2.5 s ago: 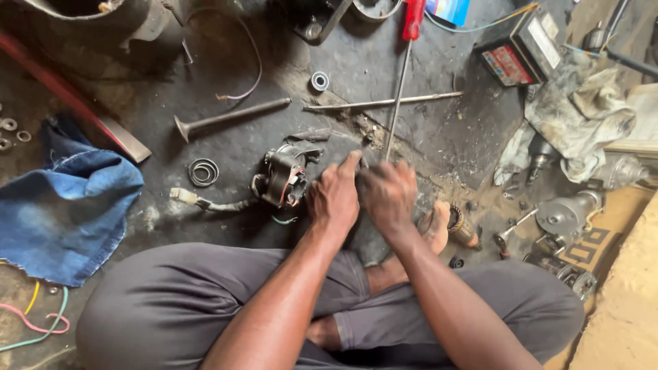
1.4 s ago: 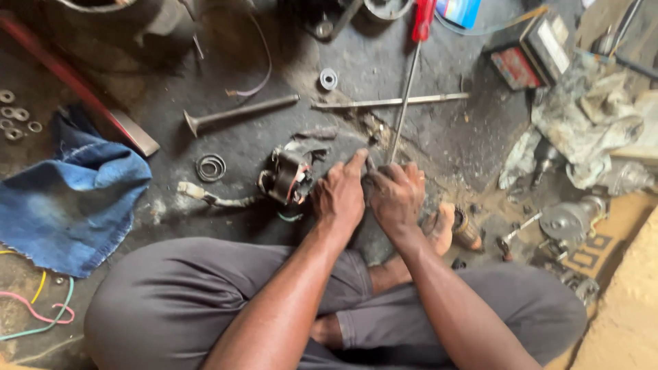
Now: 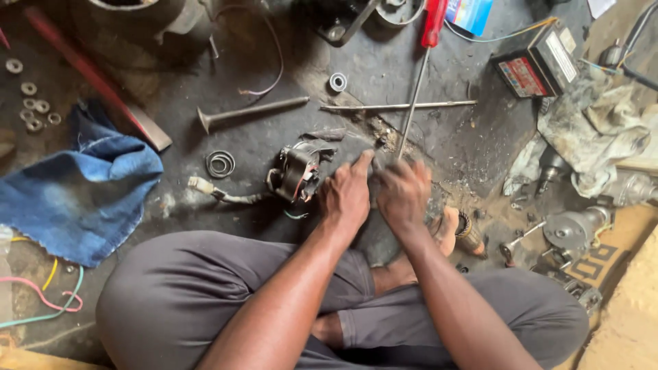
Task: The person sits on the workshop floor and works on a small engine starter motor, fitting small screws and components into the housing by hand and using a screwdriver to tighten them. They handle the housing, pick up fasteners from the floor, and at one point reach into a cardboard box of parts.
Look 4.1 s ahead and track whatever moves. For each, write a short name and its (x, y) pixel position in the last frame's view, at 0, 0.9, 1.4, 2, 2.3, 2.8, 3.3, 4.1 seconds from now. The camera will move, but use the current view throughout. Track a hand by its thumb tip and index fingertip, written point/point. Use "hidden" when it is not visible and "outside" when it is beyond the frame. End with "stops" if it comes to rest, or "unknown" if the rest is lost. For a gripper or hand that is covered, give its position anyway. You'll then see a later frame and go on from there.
small carbon brush with copper lead: hidden hidden hidden (428, 195) (419, 192) (413, 185) (408, 186) (433, 225)
left hand: (361, 165)/(374, 140) (357, 174)/(372, 146) (354, 179)/(370, 146) (351, 171)/(363, 145) (349, 172)/(363, 146) (352, 171)/(365, 145) (355, 169)/(363, 146) (352, 203)/(344, 169)
right hand: (371, 165)/(364, 158) (375, 167)/(363, 155) (375, 184)/(366, 174) (431, 202)/(431, 195) (423, 202)/(422, 195) (413, 192)/(415, 181) (409, 190)/(412, 179) (430, 227)/(442, 220)

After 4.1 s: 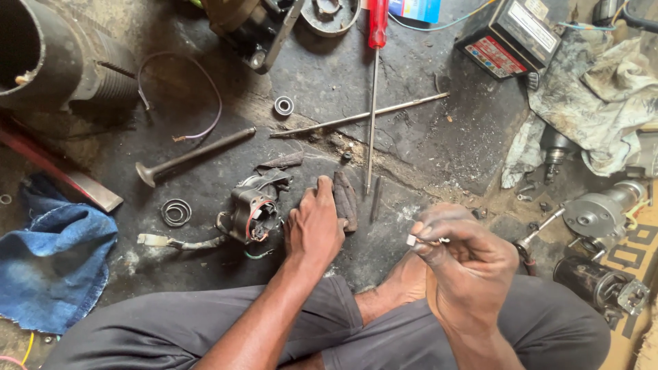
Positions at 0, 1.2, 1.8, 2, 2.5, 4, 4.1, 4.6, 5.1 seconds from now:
small carbon brush with copper lead: (413, 241) hidden hidden hidden hidden hidden (389, 210) (397, 237) (409, 281)
left hand: (341, 220)/(327, 186) (343, 184)/(348, 162) (338, 192)/(346, 166) (339, 198)/(346, 170) (338, 191)/(346, 168) (341, 192)/(349, 170) (341, 193)/(349, 170) (338, 207)/(344, 179) (270, 237)/(246, 160)
right hand: (411, 242)/(422, 234) (371, 208)/(363, 202) (371, 220)/(357, 211) (369, 219)/(355, 211) (368, 222)/(357, 215) (381, 215)/(376, 210) (391, 211)/(390, 206) (412, 262)/(414, 263) (422, 286)/(423, 276)

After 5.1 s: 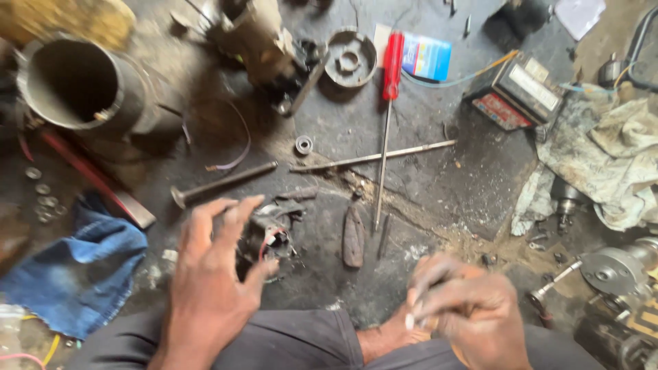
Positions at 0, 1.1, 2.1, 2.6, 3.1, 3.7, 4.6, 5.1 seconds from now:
starter motor end housing with red seal and cable: (269, 236) (328, 258) (329, 262) (326, 261) (326, 262) (323, 260) (332, 258) (326, 259)
small carbon brush with copper lead: (410, 321) (346, 253) (344, 260) (341, 256) (341, 256) (337, 259) (345, 255) (339, 255)
left hand: (280, 265)/(264, 191) (344, 288)/(325, 224) (332, 265)/(324, 234) (327, 267)/(326, 236) (330, 270)/(329, 237) (329, 266)/(324, 235) (341, 271)/(332, 229) (329, 262)/(325, 229)
right hand: (422, 326)/(423, 317) (358, 260)/(353, 249) (360, 265)/(355, 260) (357, 264)/(352, 256) (359, 268)/(350, 257) (352, 265)/(348, 256) (358, 261)/(361, 253) (352, 267)/(352, 262)

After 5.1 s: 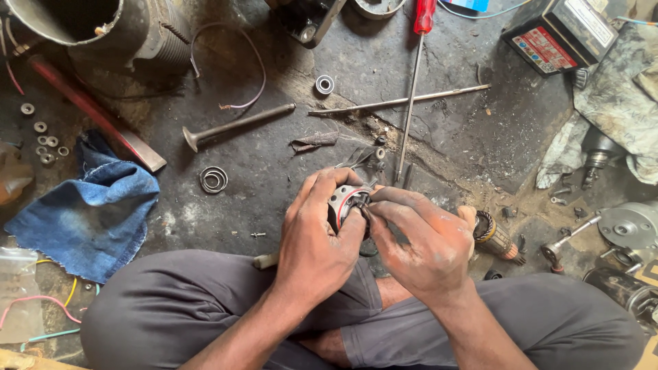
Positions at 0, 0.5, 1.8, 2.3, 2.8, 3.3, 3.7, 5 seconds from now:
left hand: (353, 210)/(348, 176) (350, 213)/(346, 177) (355, 234)/(350, 181) (349, 229)/(344, 179) (355, 233)/(352, 178) (353, 234)/(351, 182) (355, 227)/(351, 176) (352, 207)/(349, 178)
right hand: (376, 215)/(377, 210) (370, 210)/(376, 192) (372, 210)/(380, 181) (368, 209)/(374, 177) (375, 206)/(380, 188) (375, 204)/(377, 189) (368, 210)/(370, 193) (376, 206)/(374, 195)

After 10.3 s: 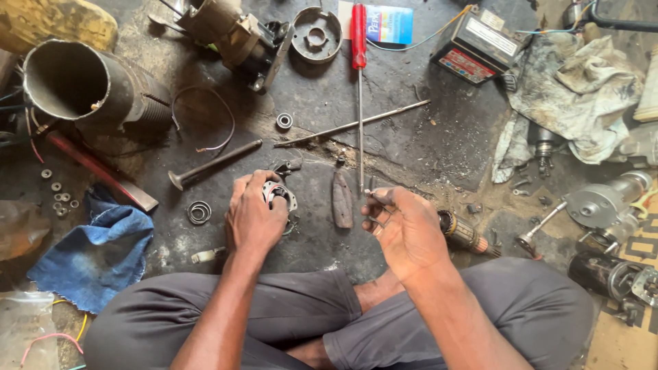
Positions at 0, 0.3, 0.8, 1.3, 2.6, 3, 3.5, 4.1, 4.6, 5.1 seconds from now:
small carbon brush with copper lead: (368, 192) (359, 191) (347, 201) (354, 212) hidden (370, 227) (369, 214) (365, 213) (369, 226) (365, 211)
left hand: (275, 199)/(273, 178) (287, 186)/(277, 164) (338, 210)/(340, 194) (341, 219)/(344, 203) (344, 219)/(356, 186) (357, 220)/(362, 185) (357, 217)/(363, 183) (352, 219)/(360, 184) stops
right hand: (390, 193)/(380, 195) (377, 194)/(371, 193) (359, 209)/(358, 197) (364, 215)/(363, 207) (367, 219)/(369, 215) (371, 223)/(377, 223) (367, 218)/(374, 218) (364, 220)/(369, 221) (366, 215)/(371, 217) (365, 214)/(370, 217)

